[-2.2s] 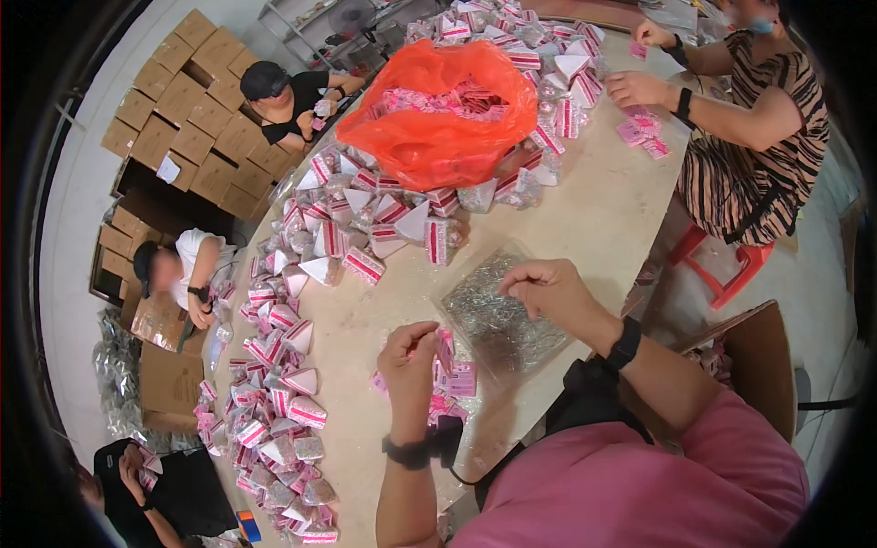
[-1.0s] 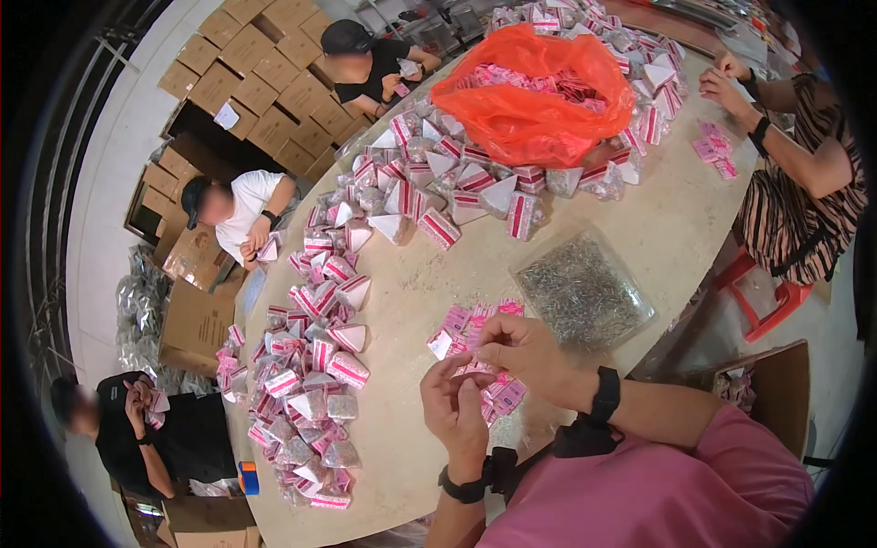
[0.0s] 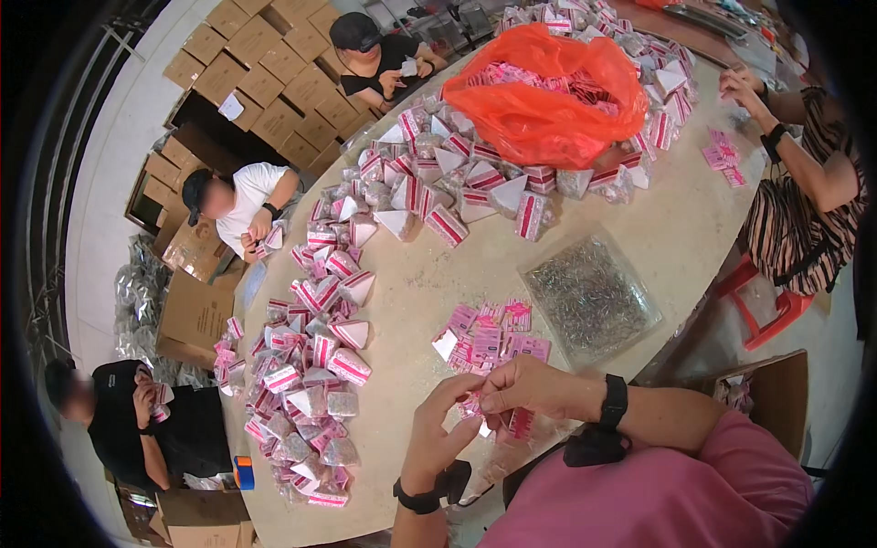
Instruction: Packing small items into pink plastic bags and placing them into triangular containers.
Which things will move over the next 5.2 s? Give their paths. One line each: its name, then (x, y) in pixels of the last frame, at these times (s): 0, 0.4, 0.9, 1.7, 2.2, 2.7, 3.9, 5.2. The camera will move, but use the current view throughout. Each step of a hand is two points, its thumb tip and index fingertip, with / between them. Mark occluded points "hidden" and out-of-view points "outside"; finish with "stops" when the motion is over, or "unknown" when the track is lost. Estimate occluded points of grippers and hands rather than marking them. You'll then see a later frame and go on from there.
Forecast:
pink-striped triangular packet: (447, 226) (447, 226) (447, 226) (447, 226) (447, 226) (452, 237) (389, 397) (378, 402)
pink paper tag: (514, 422) (486, 400) (480, 410) (481, 412) (505, 386) (530, 370) hidden hidden
left hand: (479, 420)/(476, 382) (472, 407)/(467, 411) (466, 397)/(467, 410) (466, 394)/(469, 405) (417, 296)/(414, 297) (446, 210)/(416, 220) (386, 420)/(375, 399) (402, 415)/(362, 408)
right hand: (481, 403)/(484, 413) (482, 411)/(473, 397) (484, 406)/(475, 392) (478, 402)/(486, 400) (503, 380)/(501, 385) (527, 366)/(519, 368) (419, 421)/(404, 407) (415, 413)/(421, 410)

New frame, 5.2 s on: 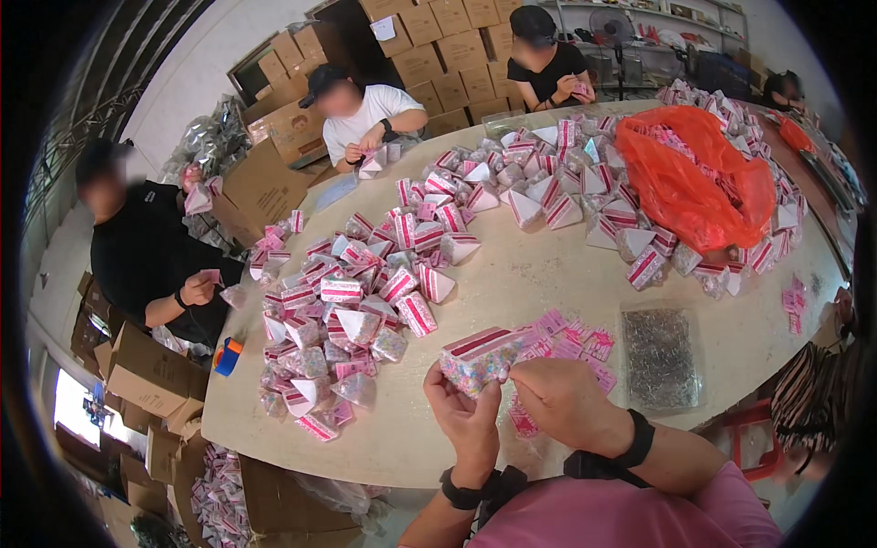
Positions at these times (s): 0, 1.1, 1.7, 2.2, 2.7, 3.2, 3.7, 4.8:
pink-striped triangular packet: (481, 359) (478, 376) (395, 340) hidden hidden hidden hidden hidden
pink paper tag: hidden hidden (525, 338) (525, 338) (526, 334) (522, 334) (532, 347) (540, 366)
left hand: (495, 382)/(449, 358) (490, 388)/(460, 373) (402, 348)/(396, 335) (532, 401)/(528, 386) (526, 341)/(513, 330) (515, 327)/(510, 324) (518, 335)/(518, 341) (525, 356)/(526, 363)
right hand: (521, 385)/(527, 384) (498, 387)/(493, 360) (649, 364)/(647, 358) (661, 366)/(660, 363) (673, 350)/(674, 352) (659, 370)/(658, 359) (661, 365)/(666, 360) (664, 350)/(665, 351)

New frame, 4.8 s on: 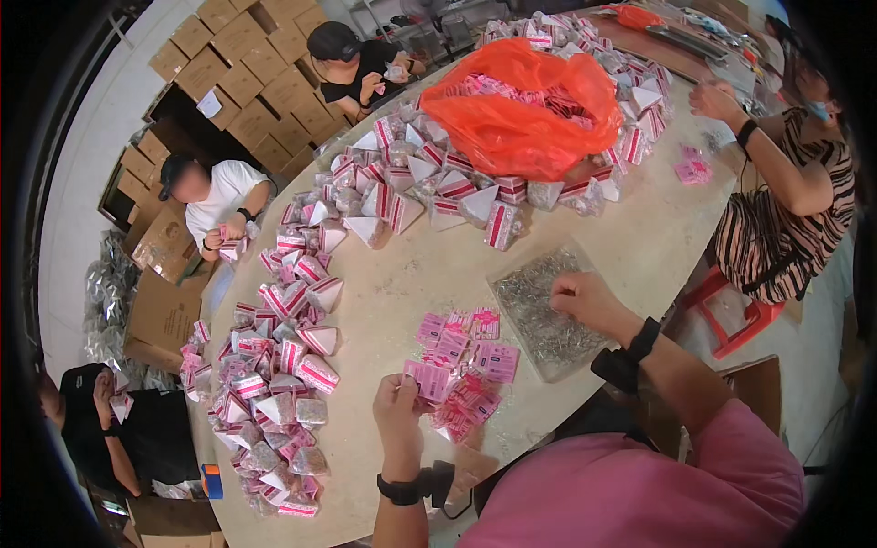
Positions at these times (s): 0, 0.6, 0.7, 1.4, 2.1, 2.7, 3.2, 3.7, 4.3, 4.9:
pink paper tag: (425, 379) (437, 389) (437, 389) (454, 388) (457, 388) (463, 399) (505, 428) (511, 441) hidden hidden
left hand: (406, 377)/(413, 381) (416, 386)/(425, 387) (417, 385)/(426, 386) (433, 384)/(439, 388) (438, 390)/(440, 392) (452, 396)/(445, 397) (449, 414)/(447, 385) (458, 440)/(455, 404) (454, 428)/(449, 427) (455, 391)/(459, 407)
right hand: (551, 300)/(555, 299) (519, 319)/(521, 320) (521, 317)/(524, 319) (555, 303)/(558, 298) (485, 365)/(484, 362) (462, 380)/(462, 381) (456, 406)/(459, 416) (459, 425)/(463, 433) (461, 428)/(454, 421) (471, 409)/(472, 400)

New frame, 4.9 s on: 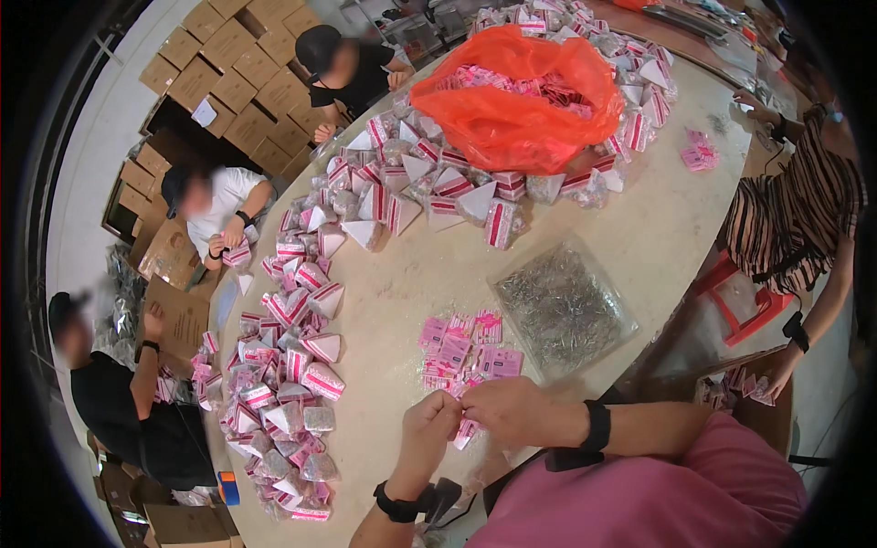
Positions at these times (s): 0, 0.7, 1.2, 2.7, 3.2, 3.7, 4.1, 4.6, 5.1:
pink-striped triangular packet: (502, 223) (515, 216) (401, 286) (336, 433) (344, 424) (347, 421) (362, 417) (241, 398) hidden
left hand: (455, 403)/(460, 418) (518, 226)/(496, 207) (387, 297)/(392, 286) (371, 436)/(333, 432) (381, 423)/(343, 425) (384, 421)/(346, 424) (403, 419)/(359, 416) (231, 414)/(235, 408) (386, 420)/(384, 409)
right hand: (471, 421)/(473, 411) (561, 362)/(555, 365) (533, 364)/(526, 366) (396, 426)/(385, 419) (395, 417)/(392, 417) (395, 411)/(392, 407) (393, 416)/(388, 383) (482, 374)/(481, 367) (565, 333)/(564, 328)

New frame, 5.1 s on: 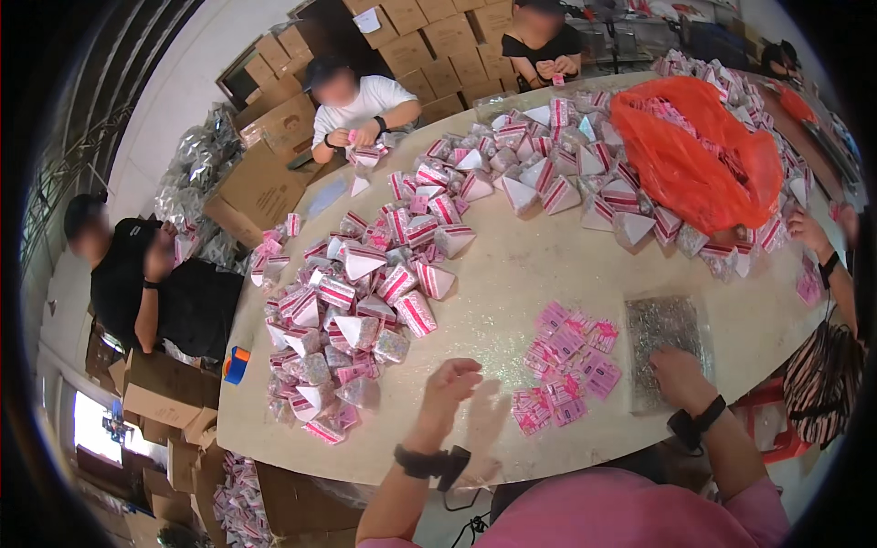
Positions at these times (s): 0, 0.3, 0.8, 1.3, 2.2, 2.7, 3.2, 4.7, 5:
pink paper tag: hidden hidden hidden (537, 418) (537, 419) (568, 410) (607, 403) (571, 379) (576, 388)
left hand: (474, 377)/(473, 365) (526, 392)/(527, 382) (535, 396)/(536, 386) (540, 404)/(542, 395) (538, 410)/(541, 397) (556, 411)/(557, 395) (603, 399)/(601, 402) (569, 397)/(567, 363) (564, 402)/(557, 374)
right hand: (657, 373)/(658, 368) (663, 366)/(665, 363) (672, 355)/(676, 357) (662, 363)/(665, 357) (659, 357)/(659, 354) (664, 359)/(664, 362) (619, 394)/(617, 397) (594, 366)/(594, 363) (586, 368)/(585, 363)

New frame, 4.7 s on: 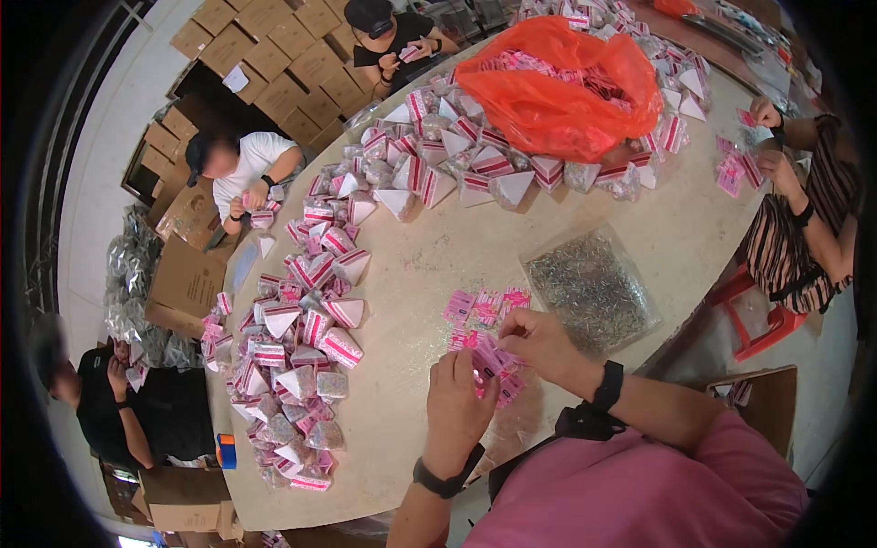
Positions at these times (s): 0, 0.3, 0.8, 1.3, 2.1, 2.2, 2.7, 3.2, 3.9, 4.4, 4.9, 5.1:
pink-striped triangular packet: (476, 190) (476, 190) (476, 190) (476, 190) (476, 190) (476, 190) (476, 185) (479, 216) (393, 332) (364, 372) (367, 378) (373, 377)
pink paper tag: (485, 363) (491, 370) (496, 400) (534, 403) (498, 383) (502, 362) (539, 333) (530, 330) (454, 362) hidden hidden hidden
left hand: (491, 380)/(472, 350) (488, 386)/(468, 363) (469, 371)/(465, 376) (478, 399)/(468, 397) (478, 356)/(481, 369) (469, 319)/(471, 329) (475, 193)/(461, 170) (457, 195)/(449, 206) (370, 348)/(385, 325) (380, 397)/(360, 359) (379, 399)/(375, 363) (378, 397)/(382, 365)
right hand: (505, 342)/(504, 339) (492, 348)/(490, 344) (480, 365)/(477, 366) (488, 392)/(491, 396) (499, 363)/(492, 360) (510, 355)/(503, 354) (555, 339)/(548, 336) (547, 340)/(538, 338) (464, 361)/(456, 354) (410, 392)/(408, 384) (404, 398)/(395, 389) (403, 399)/(394, 390)

